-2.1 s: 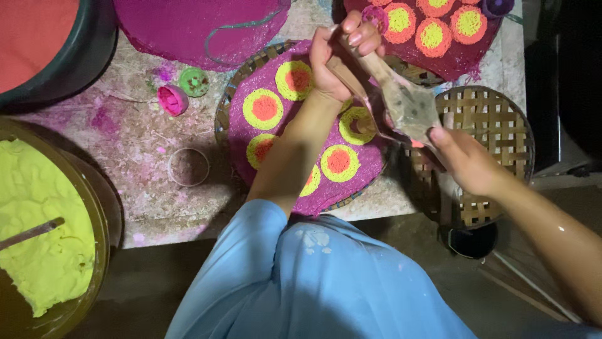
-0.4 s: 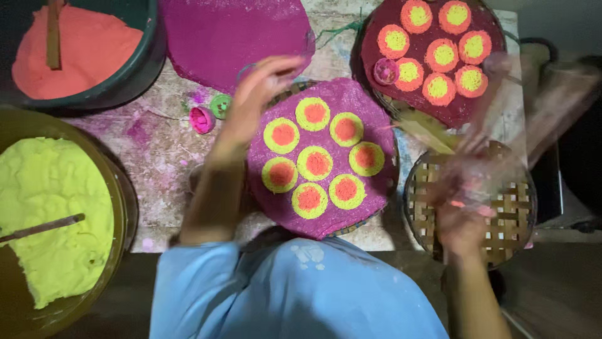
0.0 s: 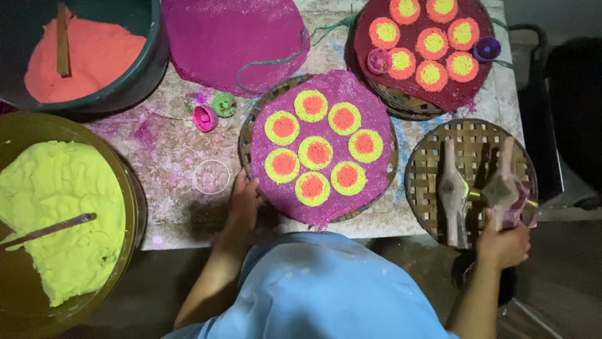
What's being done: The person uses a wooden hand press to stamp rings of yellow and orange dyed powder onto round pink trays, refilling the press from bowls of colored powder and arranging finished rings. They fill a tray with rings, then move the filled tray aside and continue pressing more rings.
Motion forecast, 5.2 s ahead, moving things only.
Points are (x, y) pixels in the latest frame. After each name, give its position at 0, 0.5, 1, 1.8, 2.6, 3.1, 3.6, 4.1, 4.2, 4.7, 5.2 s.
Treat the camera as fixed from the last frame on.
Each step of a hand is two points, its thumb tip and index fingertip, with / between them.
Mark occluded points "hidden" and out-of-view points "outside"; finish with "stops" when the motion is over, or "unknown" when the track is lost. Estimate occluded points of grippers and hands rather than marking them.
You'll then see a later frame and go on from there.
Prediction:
wooden hand press with orange dough: (503, 193) (498, 186) stops
pink-lined bamboo tray of yellow rings with orange centers: (317, 152) (308, 157) (346, 100) (420, 43) stops
small green cup: (224, 105) (224, 105) (224, 105) (224, 105) hidden hidden (205, 111) (277, 121) (322, 98) (353, 79) (380, 61)
small bright pink cup: (203, 118) (203, 118) (203, 118) (203, 118) (203, 118) (203, 118) (231, 127) (260, 137) (275, 134) (321, 110) outside
left hand: (255, 178)/(253, 163) (245, 180)/(236, 155) (264, 112)/(255, 85) (361, 34)/(369, 6) (238, 110)/(237, 92) (228, 179)/(205, 154) (219, 182)/(207, 159) (274, 149)/(262, 118) (289, 145)/(281, 119) (332, 130)/(324, 95) (345, 96)/(324, 47)
right hand: (488, 212)/(516, 223) (471, 185)/(486, 182) (429, 137)/(427, 125) (476, 77)/(483, 67) (403, 114)/(408, 101) (237, 110)/(219, 86) (207, 117)/(201, 93) (264, 133)/(273, 107) (303, 107)/(319, 81) (355, 67)/(372, 28) outside

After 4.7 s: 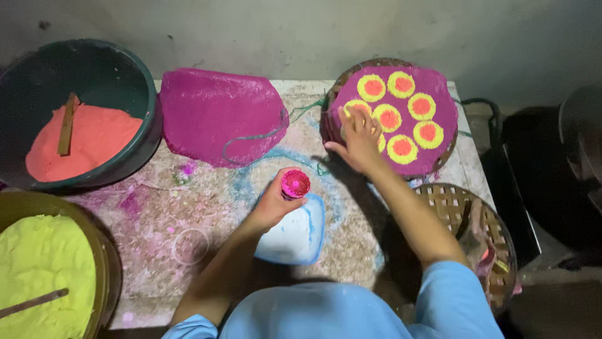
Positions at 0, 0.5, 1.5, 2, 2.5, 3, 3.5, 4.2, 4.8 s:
wooden hand press with orange dough: (477, 245) (477, 245) (477, 245) (477, 245) (471, 250) (401, 263) (195, 199) (188, 205) (153, 201)
wooden hand press with yellow dough: (429, 256) (429, 256) (429, 256) (429, 256) (429, 256) (429, 256) (419, 259) (359, 255) (359, 255)
round woven bamboo tray: (456, 247) (456, 247) (456, 247) (456, 247) (451, 256) (454, 257) (454, 257) (452, 253) (321, 219)
small green cup: (325, 153) (350, 135) stops
small bright pink cup: (295, 184) (364, 77) (381, 69) stops
small dark purple cup: hidden (307, 157) (452, 111) (447, 113) stops
left hand: (308, 200)/(299, 169) (319, 169)/(298, 128) (346, 184)/(326, 138) (357, 246)/(361, 223) (394, 244)/(380, 227) (382, 284)/(391, 251) (215, 213)/(212, 205) (207, 218)/(201, 208) (184, 225)/(178, 218)
right hand: (327, 143)/(339, 112) (373, 78)/(372, 77) (461, 107)/(464, 104) (434, 257)/(492, 236) (452, 278)/(508, 277) (412, 319)/(414, 287) (405, 290)/(424, 274) (486, 311)/(482, 313) (384, 280)/(390, 278)

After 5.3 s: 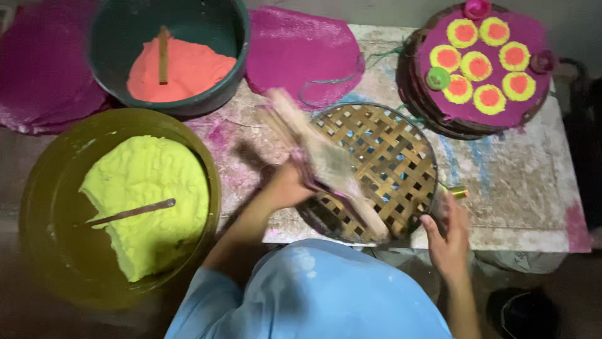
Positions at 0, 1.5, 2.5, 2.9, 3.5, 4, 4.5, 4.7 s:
wooden hand press with orange dough: (325, 168) (485, 173) (488, 186) (441, 167) (346, 186) (325, 163) (338, 156) (326, 157)
round pink mesh liner: (303, 58) hidden (365, 163) stops
thin white plastic ring: (273, 184) (273, 184) (271, 174) (270, 170) (297, 175) (324, 180) stops
right hand: (421, 220)/(436, 200) (446, 228)/(446, 207) (451, 236)/(451, 207) (412, 226)/(406, 199) (386, 196)/(374, 221) (351, 168)/(371, 193) (358, 165)/(371, 168) (348, 166)/(356, 172)

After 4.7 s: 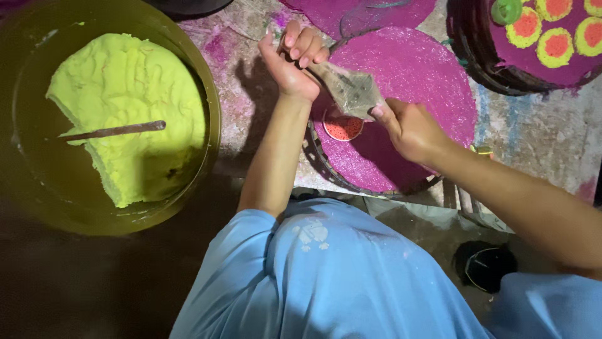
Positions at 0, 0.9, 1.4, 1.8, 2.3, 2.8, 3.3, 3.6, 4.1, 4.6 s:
wooden hand press with orange dough: (352, 92) (507, 113) (414, 126) (359, 229) (86, 155) (32, 47) outside outside outside outside
thin white plastic ring: (343, 121) (342, 120) (361, 46) stops
left hand: (271, 30)/(288, 47) (346, 144)/(338, 84) (403, 131)/(411, 118) (337, 251)/(345, 226) (79, 196)/(104, 190) (69, 88)/(80, 80) outside outside outside outside
right hand: (377, 108)/(382, 116) (532, 158)/(470, 163) (446, 175)/(462, 157) (418, 239)/(397, 183) (160, 45)/(131, 35) outside outside outside outside outside

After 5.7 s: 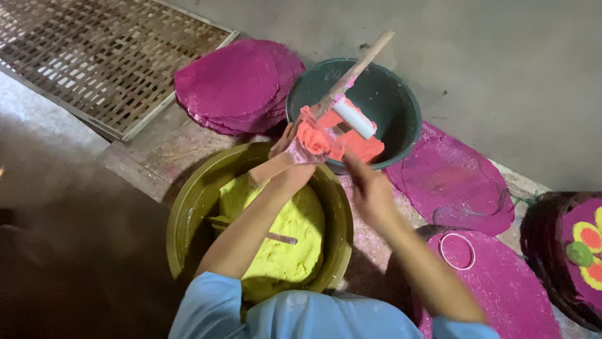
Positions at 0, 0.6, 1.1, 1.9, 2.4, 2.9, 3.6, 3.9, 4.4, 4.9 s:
wooden hand press with orange dough: (317, 132) (310, 130) (307, 172) (286, 139) (258, 105) (354, 216) (483, 326) outside outside outside
round woven bamboo tray: (480, 294) (480, 294) (480, 294) (480, 294) (480, 294) (480, 294) (480, 294) (452, 307) (468, 317) (492, 327)
round pink mesh liner: (487, 290) (487, 290) (487, 290) (487, 290) (487, 290) (487, 290) (487, 290) (461, 305) (474, 315) (493, 323)
thin white plastic ring: (457, 250) (457, 250) (457, 250) (457, 250) (457, 250) (457, 250) (457, 250) (457, 250) (457, 250) (427, 306)
flat wooden spatula: (344, 153) (326, 162) (320, 181) (334, 146) (350, 107) (339, 136) (339, 136) (339, 136) (339, 136) hidden
left hand: (312, 145)/(300, 118) (307, 140)/(302, 113) (313, 176)/(313, 161) (295, 150)/(290, 127) (273, 128)/(273, 129) (342, 234)/(346, 205) (445, 305)/(467, 291) (426, 244)/(423, 223) (393, 306)/(382, 273) (410, 327)/(425, 276)
right hand: (357, 178)/(346, 149) (350, 185)/(346, 169) (346, 191)/(343, 181) (346, 166)/(342, 149) (363, 124)/(362, 121) (413, 211)/(417, 171) outside/(488, 337) outside outside outside

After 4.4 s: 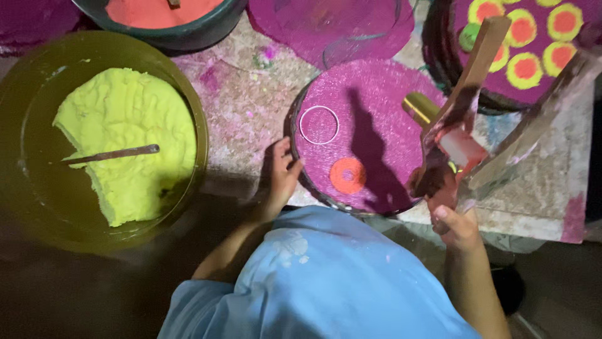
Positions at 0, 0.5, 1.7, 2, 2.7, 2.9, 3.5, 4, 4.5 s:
wooden hand press with orange dough: (463, 151) (460, 165) (370, 172) (378, 146) (346, 141) (361, 138) (352, 145) (459, 144) (480, 145)
thin white plastic ring: (319, 124) (325, 144) (321, 145) (321, 145) (321, 145) (321, 145) (321, 145) (329, 151) (339, 110)
left hand: (303, 157)/(286, 131) (323, 169)/(321, 116) (285, 111)/(321, 84) (292, 96)/(309, 73) (273, 85)/(290, 78) (289, 82)/(307, 76) (282, 83)/(301, 81) (324, 175)/(337, 116) (337, 139)/(344, 76)
right hand: (438, 214)/(436, 161) (428, 221)/(430, 173) (421, 200)/(381, 211) (428, 166)/(400, 185) (380, 159)/(373, 191) (391, 158)/(389, 184) (384, 162)/(391, 193) (500, 186)/(448, 178) (521, 194)/(444, 184)

